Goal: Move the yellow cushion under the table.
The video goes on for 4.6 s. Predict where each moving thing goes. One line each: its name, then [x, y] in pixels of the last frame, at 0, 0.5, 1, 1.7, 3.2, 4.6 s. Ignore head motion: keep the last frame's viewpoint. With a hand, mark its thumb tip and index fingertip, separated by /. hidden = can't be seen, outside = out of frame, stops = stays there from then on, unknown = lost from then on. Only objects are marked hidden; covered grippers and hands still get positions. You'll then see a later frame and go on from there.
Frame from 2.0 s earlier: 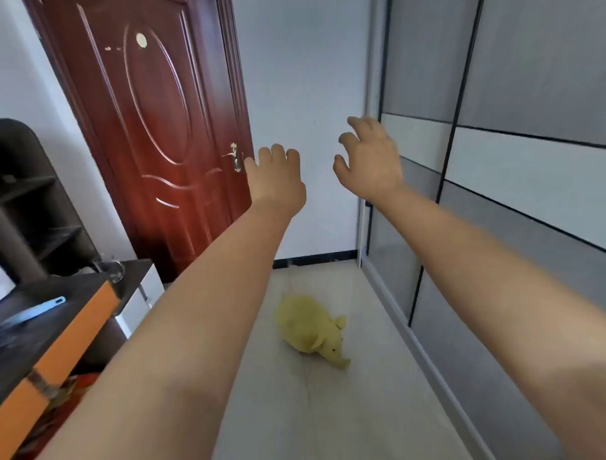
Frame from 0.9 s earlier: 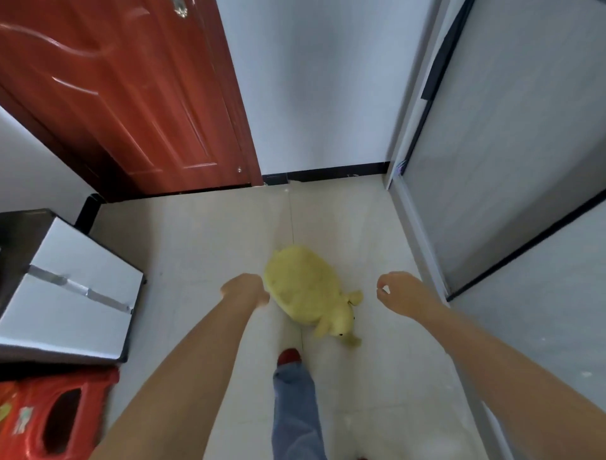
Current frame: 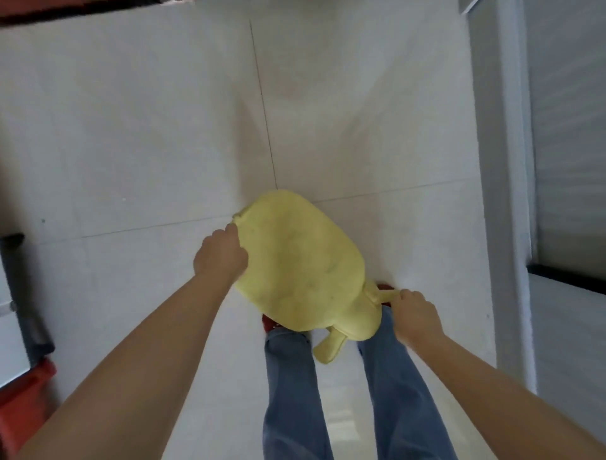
yellow elephant-shaped cushion: [301, 266] [296, 263] [295, 269] [250, 326] outside outside
left hand: [231, 248]/[228, 230] [229, 228]/[230, 220] [225, 239]/[227, 229] [100, 457]/[104, 424] outside outside
right hand: [397, 311]/[391, 299] [388, 306]/[386, 304] [381, 327]/[379, 333] [388, 354]/[387, 327] outside outside

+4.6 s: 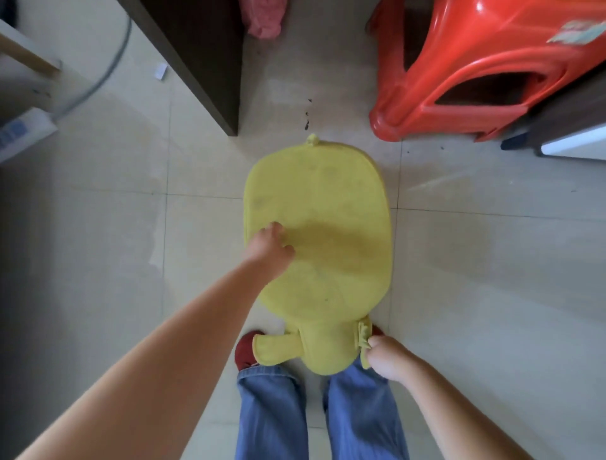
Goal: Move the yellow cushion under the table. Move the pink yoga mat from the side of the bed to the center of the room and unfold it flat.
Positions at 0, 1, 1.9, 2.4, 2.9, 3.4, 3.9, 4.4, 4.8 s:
yellow elephant-shaped cushion: [319, 242] [297, 115] [300, 69] [306, 15] [310, 5] outside outside hidden hidden
left hand: [285, 248]/[277, 230] [265, 204]/[245, 169] [258, 161]/[255, 142] [271, 113]/[260, 86] [273, 108]/[272, 77] [272, 97]/[271, 97] unknown
right hand: [369, 345]/[370, 350] [334, 195]/[330, 186] [330, 169]/[321, 161] [344, 110]/[337, 96] [343, 99]/[344, 89] [388, 107]/[393, 88] unknown

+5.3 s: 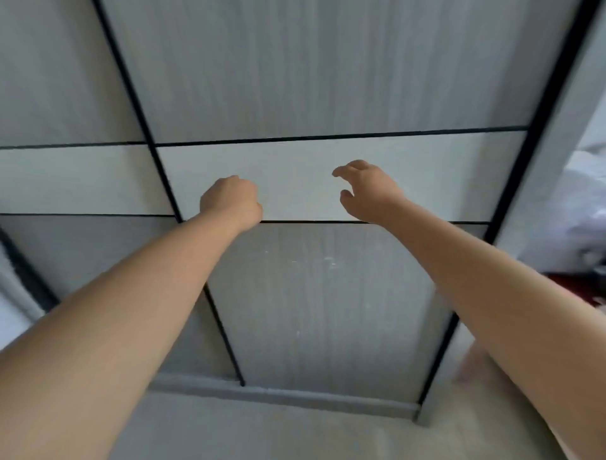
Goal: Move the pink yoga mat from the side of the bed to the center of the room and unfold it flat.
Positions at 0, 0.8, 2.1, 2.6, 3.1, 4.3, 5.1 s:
pink yoga mat: hidden [582, 294] [481, 314] [483, 335] [531, 370] outside outside
left hand: [243, 203]/[242, 202] [582, 213]/[570, 213] [492, 282]/[464, 269] [482, 301]/[467, 296] [541, 351]/[513, 342] outside outside
right hand: [344, 187]/[331, 167] outside [503, 281]/[502, 278] [501, 296]/[495, 292] [551, 328]/[537, 322] outside outside

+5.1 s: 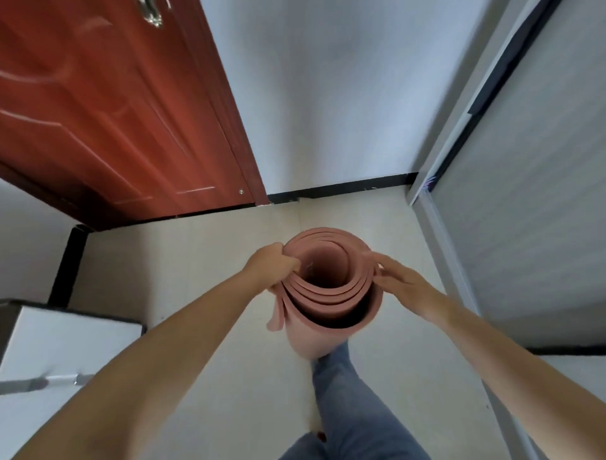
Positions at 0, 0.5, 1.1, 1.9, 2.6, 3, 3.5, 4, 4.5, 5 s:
pink yoga mat: [327, 292] [316, 196] [300, 181] [326, 230] [325, 250] [323, 238] [319, 235] [320, 242] [326, 252] [329, 262]
left hand: [295, 264]/[292, 261] [297, 189]/[299, 182] [305, 158]/[308, 169] [325, 214]/[332, 209] [308, 228]/[307, 227] [312, 216]/[308, 216] [305, 218]/[304, 218] [310, 223]/[317, 223] [312, 236]/[328, 230] [323, 254]/[337, 238]
right hand: [364, 276]/[354, 254] [317, 213]/[329, 198] [307, 194]/[319, 189] [376, 202]/[383, 210] [344, 242]/[353, 261] [345, 235]/[356, 241] [332, 231]/[336, 224] [325, 222]/[332, 220] [334, 245]/[349, 252] [341, 256]/[367, 272]

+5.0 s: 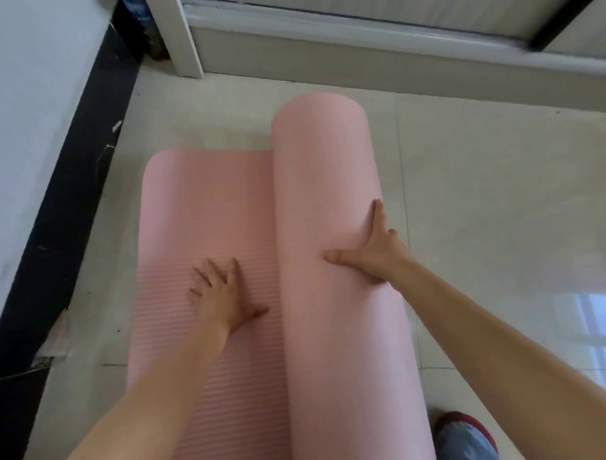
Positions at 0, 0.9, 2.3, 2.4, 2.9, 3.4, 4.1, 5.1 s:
pink yoga mat: [308, 294] [321, 306] [456, 307] [463, 312] [456, 316] [457, 340] [521, 334] outside
left hand: [267, 306]/[230, 257] [258, 317]/[226, 264] [450, 299]/[442, 263] [453, 324]/[430, 267] [519, 334]/[443, 294] [563, 369]/[458, 297] [564, 363]/[523, 295] outside/[592, 310]
right hand: [321, 256]/[375, 198] [382, 268]/[393, 246] [518, 286]/[504, 256] [523, 285]/[507, 251] [529, 293]/[525, 258] [581, 311]/[562, 288] outside outside

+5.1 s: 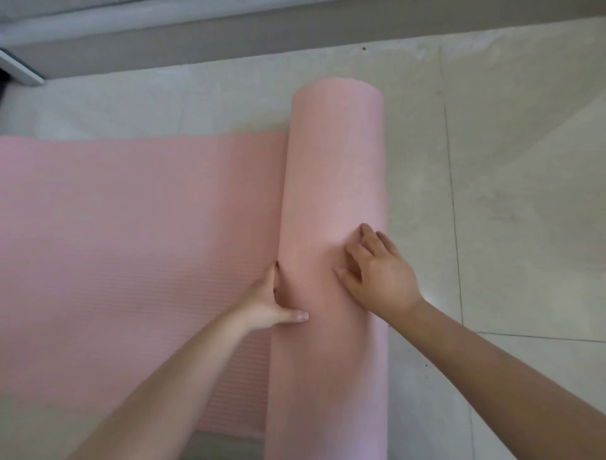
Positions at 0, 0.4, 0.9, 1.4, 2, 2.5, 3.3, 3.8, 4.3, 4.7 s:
pink yoga mat: [232, 275] [242, 270] [271, 266] [331, 253] [426, 263] [481, 255] outside outside outside outside
left hand: [306, 318]/[277, 259] [304, 285]/[308, 268] [371, 271]/[341, 229] [396, 245]/[390, 212] [476, 267]/[455, 225] [544, 302]/[476, 242] outside outside outside outside
right hand: [336, 266]/[347, 243] [355, 261]/[382, 245] [405, 290]/[433, 253] [451, 329]/[449, 274] [538, 301]/[538, 261] outside outside outside outside outside

